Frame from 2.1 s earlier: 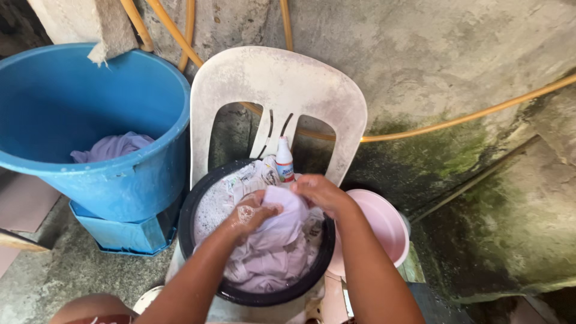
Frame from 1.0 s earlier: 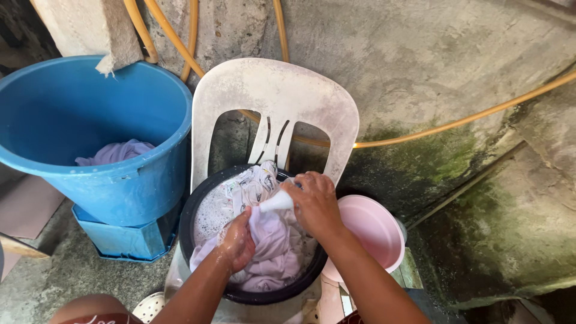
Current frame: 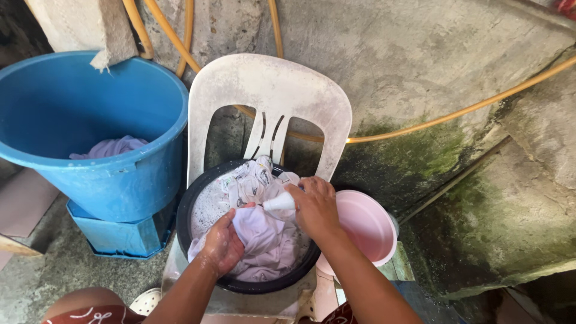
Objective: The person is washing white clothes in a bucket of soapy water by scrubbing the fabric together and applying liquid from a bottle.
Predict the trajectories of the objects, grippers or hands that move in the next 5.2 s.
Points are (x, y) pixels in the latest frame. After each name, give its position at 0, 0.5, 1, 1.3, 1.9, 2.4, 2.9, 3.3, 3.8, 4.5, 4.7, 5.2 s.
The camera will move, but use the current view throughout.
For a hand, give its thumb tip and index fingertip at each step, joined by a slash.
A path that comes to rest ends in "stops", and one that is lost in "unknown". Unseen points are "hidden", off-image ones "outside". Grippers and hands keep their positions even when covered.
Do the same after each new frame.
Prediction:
small white bottle with red and blue label: (288, 201) (300, 206) (294, 205) (299, 169) (280, 159) stops
plain white garment: (258, 238) (258, 238) (258, 236) (256, 233) (254, 231) (240, 244) (238, 240) (259, 238) (265, 238) (239, 244) (250, 241) (265, 240)
left hand: (232, 211)/(254, 205) (227, 210)/(250, 207) (225, 209)/(248, 205) (224, 207)/(248, 203) (225, 200)/(247, 196) (248, 205)/(256, 214) (256, 200)/(263, 216) (246, 194)/(255, 216) (259, 217)/(263, 216) (242, 199)/(251, 216) (240, 206)/(248, 219) (255, 205)/(254, 212)
right hand: (299, 201)/(287, 187) (313, 209)/(300, 192) (304, 207)/(291, 193) (291, 180)/(297, 166) (273, 198)/(272, 204) (246, 210)/(249, 217) (262, 201)/(269, 211) (286, 194)/(286, 209) (303, 187)/(296, 204) (247, 214)/(252, 222) (256, 204)/(259, 213) (289, 193)/(290, 206)

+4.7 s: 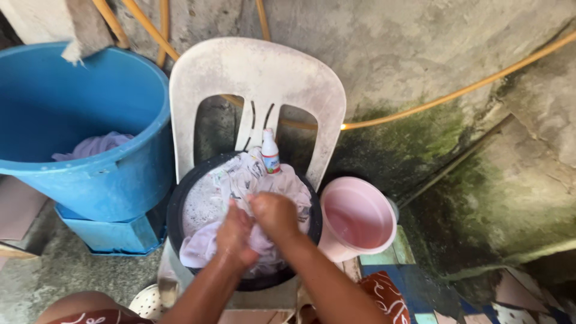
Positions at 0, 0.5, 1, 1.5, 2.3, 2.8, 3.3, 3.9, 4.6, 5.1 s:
plain white garment: (241, 243) (257, 240) (251, 245) (258, 233) (229, 244) (232, 247) (254, 238) (228, 247) (234, 244) (229, 244)
left hand: (230, 205)/(239, 219) (245, 204)/(245, 212) (258, 232)/(252, 227) (257, 209)/(257, 213) (248, 192)/(263, 194) (259, 213)/(272, 219) (246, 198)/(259, 217) (247, 205)/(254, 203) (250, 209)/(256, 207) (244, 203)/(251, 196)
right hand: (245, 205)/(250, 213) (281, 189)/(282, 203) (272, 229)/(271, 229) (282, 199)/(278, 200) (228, 231)/(247, 237) (256, 194)/(264, 209) (282, 185)/(277, 196) (225, 217)/(238, 227) (255, 188)/(260, 199) (231, 207)/(238, 215)

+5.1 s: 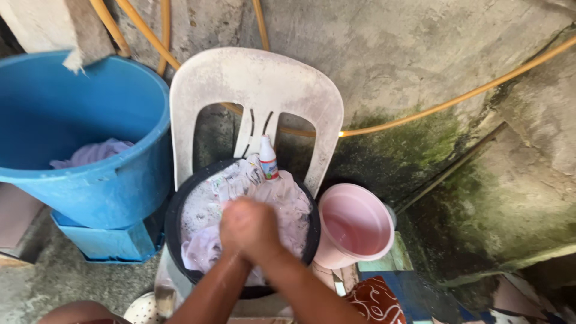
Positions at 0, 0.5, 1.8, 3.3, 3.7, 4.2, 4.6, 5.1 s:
left hand: (242, 207)/(249, 201) (237, 203)/(245, 195) (239, 202)/(246, 202) (242, 208)/(259, 202) (252, 200)/(266, 202) (252, 201)/(266, 203) (255, 204)/(266, 204) (253, 206)/(265, 206)
right hand: (229, 211)/(236, 219) (223, 221)/(229, 225) (241, 203)/(245, 209) (245, 195)/(245, 200) (253, 182)/(264, 196) (252, 185)/(261, 200) (258, 183)/(265, 194) (256, 190)/(259, 201)

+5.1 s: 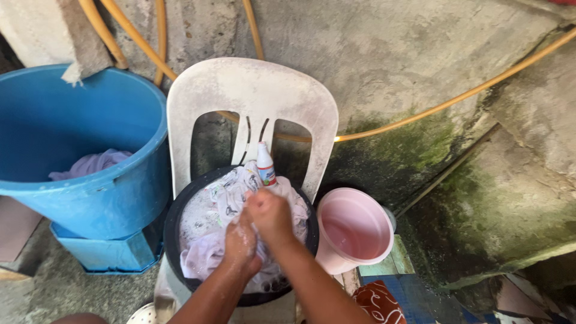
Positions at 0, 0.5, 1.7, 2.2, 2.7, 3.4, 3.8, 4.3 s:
plain white garment: (227, 254) (227, 252) (263, 234) (235, 252) (226, 249) (257, 244) (260, 230) (245, 250)
left hand: (250, 211)/(262, 211) (254, 210)/(258, 211) (263, 188)/(262, 205) (282, 217)/(278, 212) (243, 194)/(251, 195) (249, 198)/(260, 201) (265, 199)/(267, 197) (244, 211)/(255, 207)
right hand: (251, 195)/(255, 206) (247, 192)/(256, 210) (287, 185)/(278, 188) (248, 198)/(256, 200) (223, 215)/(240, 221) (254, 193)/(253, 194) (276, 186)/(268, 187) (247, 199)/(248, 204)

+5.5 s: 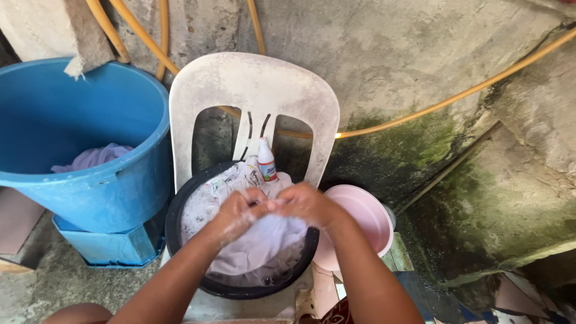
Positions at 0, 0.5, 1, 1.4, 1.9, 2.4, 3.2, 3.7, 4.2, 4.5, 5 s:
plain white garment: (259, 240) (238, 249) (254, 243) (264, 234) (233, 243) (237, 239) (234, 238) (233, 239) (259, 237) (267, 224) (232, 249)
left hand: (274, 204)/(266, 212) (256, 192)/(266, 197) (246, 194)/(260, 201) (264, 212)/(261, 213) (255, 187)/(262, 189) (244, 202)/(256, 201) (246, 186)/(255, 186) (242, 209)/(252, 208) (273, 198)/(272, 202) (264, 203)/(264, 209) (245, 201)/(259, 209)
right hand: (275, 211)/(283, 216) (257, 191)/(258, 188) (255, 190)/(264, 199) (286, 188)/(284, 194) (245, 206)/(246, 210) (214, 242)/(228, 245) (232, 209)/(234, 208) (237, 219)/(237, 213) (275, 190)/(279, 198) (318, 162)/(301, 165) (233, 215)/(235, 211)

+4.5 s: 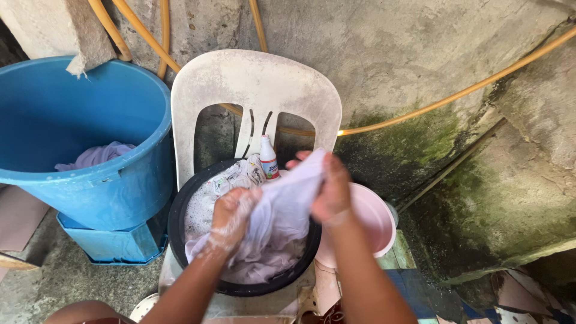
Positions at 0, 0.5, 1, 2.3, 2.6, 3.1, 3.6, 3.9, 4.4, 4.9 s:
plain white garment: (270, 221) (236, 246) (262, 240) (259, 220) (250, 236) (256, 221) (262, 217) (260, 210) (249, 216) (257, 225)
left hand: (268, 200)/(267, 206) (248, 197)/(262, 206) (247, 238)/(249, 237) (224, 173)/(228, 175) (249, 190)/(258, 189) (231, 186)/(240, 189) (216, 187)/(213, 190) (208, 170)/(209, 170) (228, 197)/(233, 199) (252, 196)/(268, 199)
right hand: (323, 159)/(305, 162) (236, 212)/(239, 208) (306, 223)/(318, 219) (304, 206)/(304, 188) (238, 207)/(241, 196) (277, 184)/(280, 183) (330, 169)/(325, 170) (315, 160)/(314, 156) (255, 231)/(260, 221) (254, 182)/(255, 189)

